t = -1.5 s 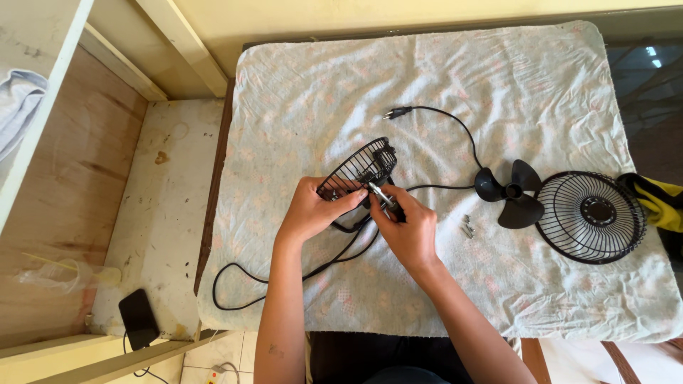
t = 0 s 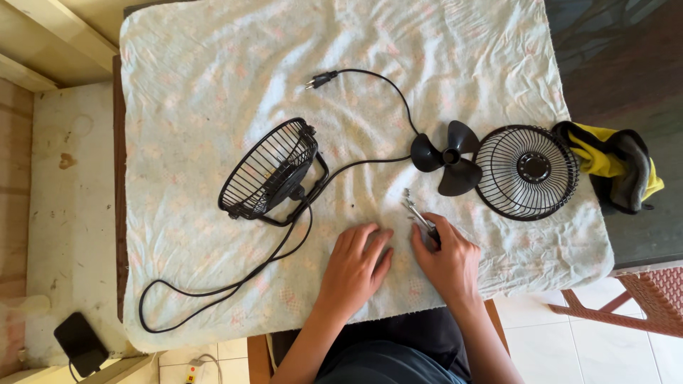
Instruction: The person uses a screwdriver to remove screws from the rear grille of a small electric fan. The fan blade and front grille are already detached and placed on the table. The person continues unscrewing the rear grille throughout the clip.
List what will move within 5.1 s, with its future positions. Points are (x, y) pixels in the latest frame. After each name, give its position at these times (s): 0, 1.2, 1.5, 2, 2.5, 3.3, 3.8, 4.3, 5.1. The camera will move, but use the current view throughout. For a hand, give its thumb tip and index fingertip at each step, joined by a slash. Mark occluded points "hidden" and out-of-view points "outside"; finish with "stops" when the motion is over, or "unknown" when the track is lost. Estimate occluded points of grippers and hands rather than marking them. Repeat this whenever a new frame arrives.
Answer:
black-handled screwdriver: (425, 226) (376, 260) (347, 260) (313, 246) (306, 234) (309, 233) (313, 234) (309, 233) (307, 234)
left hand: (390, 252)/(388, 231) (225, 200)/(236, 209) (224, 199)/(244, 211) (221, 194)/(231, 218) (215, 193)/(238, 211) (224, 194)/(239, 215) stops
right hand: (416, 226)/(425, 217) (366, 264)/(371, 244) (336, 264)/(338, 241) (308, 256)/(306, 230) (300, 242)/(296, 221) (307, 230)/(311, 226) (322, 225)/(310, 245) (319, 226)/(304, 243) (303, 242)/(307, 230)

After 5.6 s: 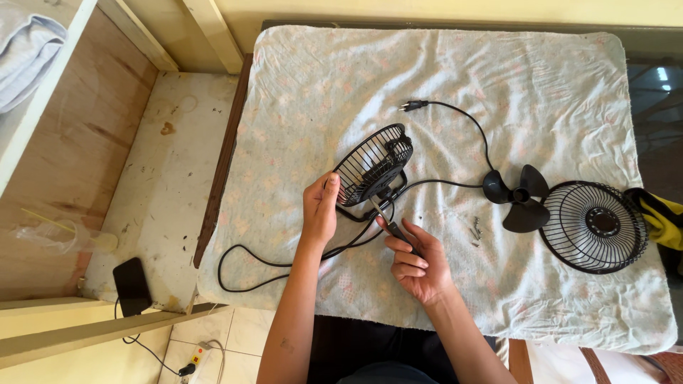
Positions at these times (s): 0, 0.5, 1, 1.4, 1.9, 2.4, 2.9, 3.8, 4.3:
left hand: (333, 175)/(338, 199) (332, 177)/(336, 199) (332, 179)/(335, 201) (332, 179)/(331, 202) (331, 179)/(331, 202) (330, 178)/(329, 201) (331, 179)/(328, 202) (332, 179)/(328, 202) (347, 184)/(345, 191)
right hand: (407, 220)/(378, 217) (394, 231)/(380, 220) (385, 238)/(387, 217) (415, 224)/(386, 221) (403, 229)/(378, 232) (386, 240)/(391, 221) (412, 226)/(379, 223) (389, 237)/(390, 219) (390, 237)/(385, 220)

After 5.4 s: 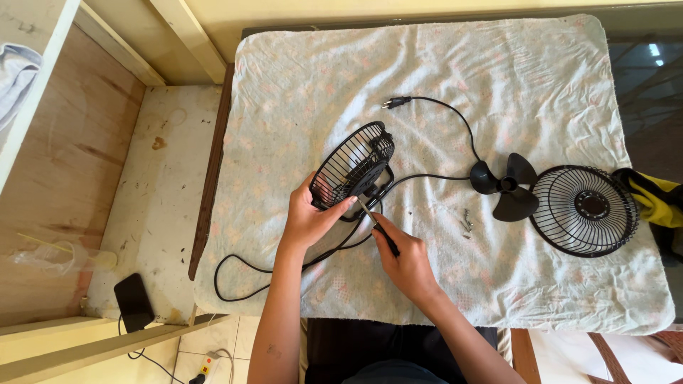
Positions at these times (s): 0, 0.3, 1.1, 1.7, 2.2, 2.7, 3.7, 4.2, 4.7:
right hand: (376, 235)/(376, 214) (377, 232)/(374, 210) (402, 217)/(378, 220) (376, 234)/(380, 216) (403, 227)/(385, 222) (395, 227)/(372, 238) (395, 216)/(388, 228) (391, 221)/(368, 233) (377, 230)/(383, 218)

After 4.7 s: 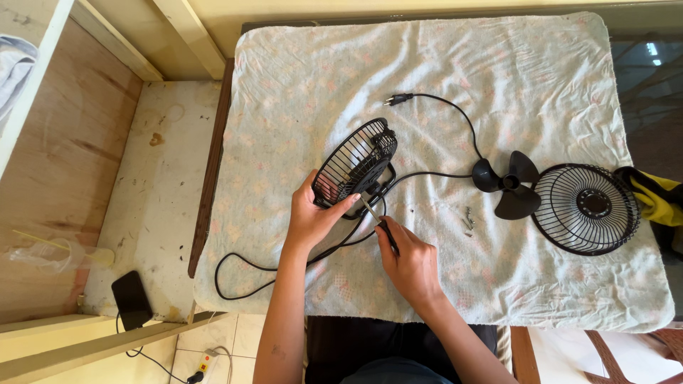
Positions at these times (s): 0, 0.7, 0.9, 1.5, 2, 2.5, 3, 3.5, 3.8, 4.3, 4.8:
right hand: (379, 230)/(385, 217) (384, 225)/(390, 223) (399, 219)/(380, 236) (385, 229)/(391, 219) (384, 229)/(390, 216) (401, 223)/(378, 236) (389, 233)/(394, 216) (385, 232)/(393, 213) (396, 222)/(377, 239) (383, 226)/(385, 222) (380, 228)/(391, 216)

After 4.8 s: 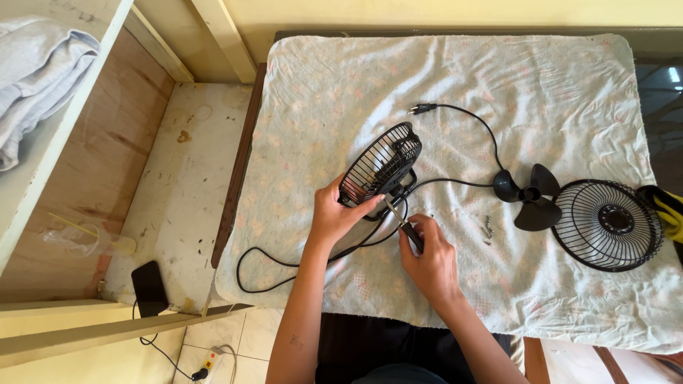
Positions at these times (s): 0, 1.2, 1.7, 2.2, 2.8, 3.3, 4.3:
black-handled screwdriver: (407, 226) (405, 227) (403, 233) (406, 229) (402, 228) (398, 213) (505, 265)
left hand: (379, 196)/(371, 181) (378, 198)/(370, 182) (378, 199)/(370, 184) (377, 200)/(370, 182) (379, 199)/(371, 183) (380, 202)/(371, 189) (446, 284)/(436, 258)
right hand: (401, 231)/(412, 220) (402, 232)/(411, 220) (413, 228)/(391, 241) (400, 237)/(404, 231) (395, 223)/(400, 207) (390, 211)/(394, 202) (496, 264)/(505, 249)

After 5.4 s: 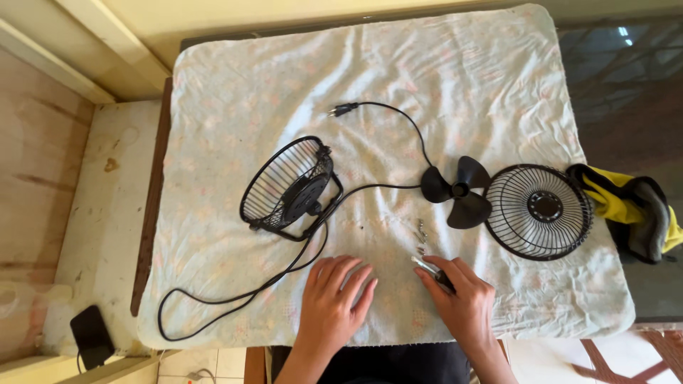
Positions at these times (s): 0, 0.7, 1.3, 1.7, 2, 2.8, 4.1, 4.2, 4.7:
black-handled screwdriver: (437, 273) (366, 199) (357, 213) (349, 215) (349, 212) (350, 209) (345, 209) stops
left hand: (370, 282)/(365, 269) (394, 340)/(381, 294) (295, 156)/(274, 142) (285, 146)/(283, 169) (285, 141)/(287, 163) (285, 139)/(263, 177) stops
right hand: (418, 270)/(428, 257) (370, 174)/(347, 201) (355, 214)/(343, 221) (350, 213)/(338, 219) (349, 211)/(336, 219) (345, 214)/(338, 202) (346, 209)/(330, 207) stops

